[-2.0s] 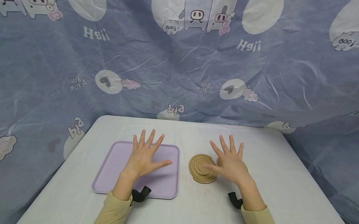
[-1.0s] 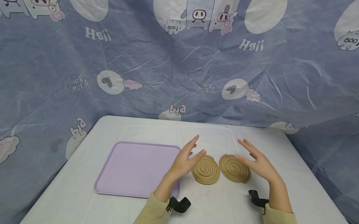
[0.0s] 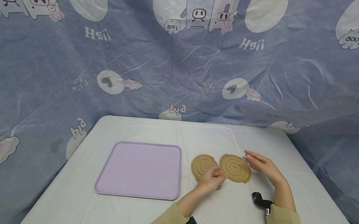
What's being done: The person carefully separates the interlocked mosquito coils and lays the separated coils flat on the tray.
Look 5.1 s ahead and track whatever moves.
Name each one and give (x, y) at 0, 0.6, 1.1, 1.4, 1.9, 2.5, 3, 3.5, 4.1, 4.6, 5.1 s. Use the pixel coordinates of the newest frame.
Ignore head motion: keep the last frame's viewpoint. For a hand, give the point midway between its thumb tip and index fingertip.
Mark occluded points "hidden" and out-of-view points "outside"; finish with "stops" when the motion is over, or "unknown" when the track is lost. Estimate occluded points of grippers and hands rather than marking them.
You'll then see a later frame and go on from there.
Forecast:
tan spiral mosquito coil: (235, 168) (235, 168) (236, 169) (237, 168) (237, 166) (225, 156) (204, 149) (202, 149) (200, 148) (197, 147) (196, 144)
tan spiral mosquito coil: (235, 168) (235, 168) (236, 169) (237, 168) (237, 166) (225, 156) (204, 149) (202, 149) (200, 148) (197, 147) (197, 144)
left hand: (229, 172) (234, 174) (235, 175) (235, 174) (234, 171) (218, 154) (194, 147) (191, 147) (192, 147) (196, 147) (198, 146)
right hand: (251, 155) (251, 157) (249, 161) (249, 164) (250, 161) (240, 152) (222, 145) (221, 144) (216, 145) (211, 144) (203, 148)

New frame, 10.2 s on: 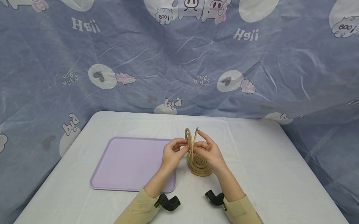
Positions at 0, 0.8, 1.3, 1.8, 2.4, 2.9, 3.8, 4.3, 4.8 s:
tan spiral mosquito coil: (188, 143) (189, 143) (189, 145) (186, 145) (182, 139) (179, 155) (182, 148) (184, 141) (183, 151)
tan spiral mosquito coil: (194, 144) (193, 144) (193, 145) (196, 146) (201, 140) (199, 163) (200, 154) (200, 146) (198, 156)
left hand: (193, 143) (193, 144) (190, 139) (186, 139) (178, 136) (182, 150) (183, 140) (184, 136) (185, 146)
right hand: (200, 139) (198, 143) (198, 141) (203, 141) (212, 136) (210, 153) (211, 145) (212, 140) (209, 149)

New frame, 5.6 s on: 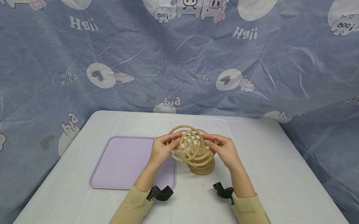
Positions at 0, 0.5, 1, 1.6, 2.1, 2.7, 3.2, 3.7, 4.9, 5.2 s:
tan spiral mosquito coil: (184, 144) (181, 151) (179, 155) (177, 149) (179, 136) (180, 145) (180, 132) (179, 145) (171, 132) (169, 130)
tan spiral mosquito coil: (198, 147) (202, 156) (204, 161) (204, 154) (202, 140) (205, 150) (204, 137) (205, 145) (205, 134) (205, 135)
left hand: (185, 137) (184, 146) (182, 148) (180, 142) (179, 132) (180, 141) (176, 133) (178, 140) (169, 129) (167, 128)
right hand: (209, 139) (210, 147) (213, 150) (213, 144) (214, 134) (217, 141) (218, 132) (219, 136) (221, 130) (221, 132)

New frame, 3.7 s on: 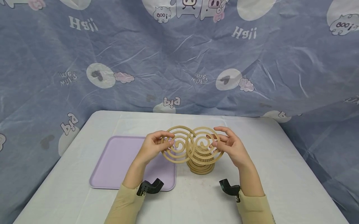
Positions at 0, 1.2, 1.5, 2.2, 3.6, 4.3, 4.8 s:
tan spiral mosquito coil: (178, 144) (171, 131) (168, 130) (163, 135) (129, 147) (127, 149) (127, 151)
tan spiral mosquito coil: (204, 145) (205, 134) (204, 135) (192, 150) (163, 147) (159, 149) (156, 150)
left hand: (177, 140) (169, 129) (166, 128) (161, 132) (128, 143) (124, 146) (125, 148)
right hand: (219, 136) (220, 130) (221, 132) (206, 138) (177, 144) (174, 143) (172, 145)

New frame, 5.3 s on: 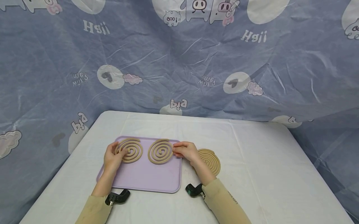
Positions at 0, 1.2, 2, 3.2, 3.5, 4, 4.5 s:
left hand: (125, 145) (184, 141) (198, 151) (203, 157) (202, 155) (202, 159) (196, 154)
right hand: (177, 148) (210, 145) (224, 150) (222, 156) (223, 156) (222, 158) (218, 156)

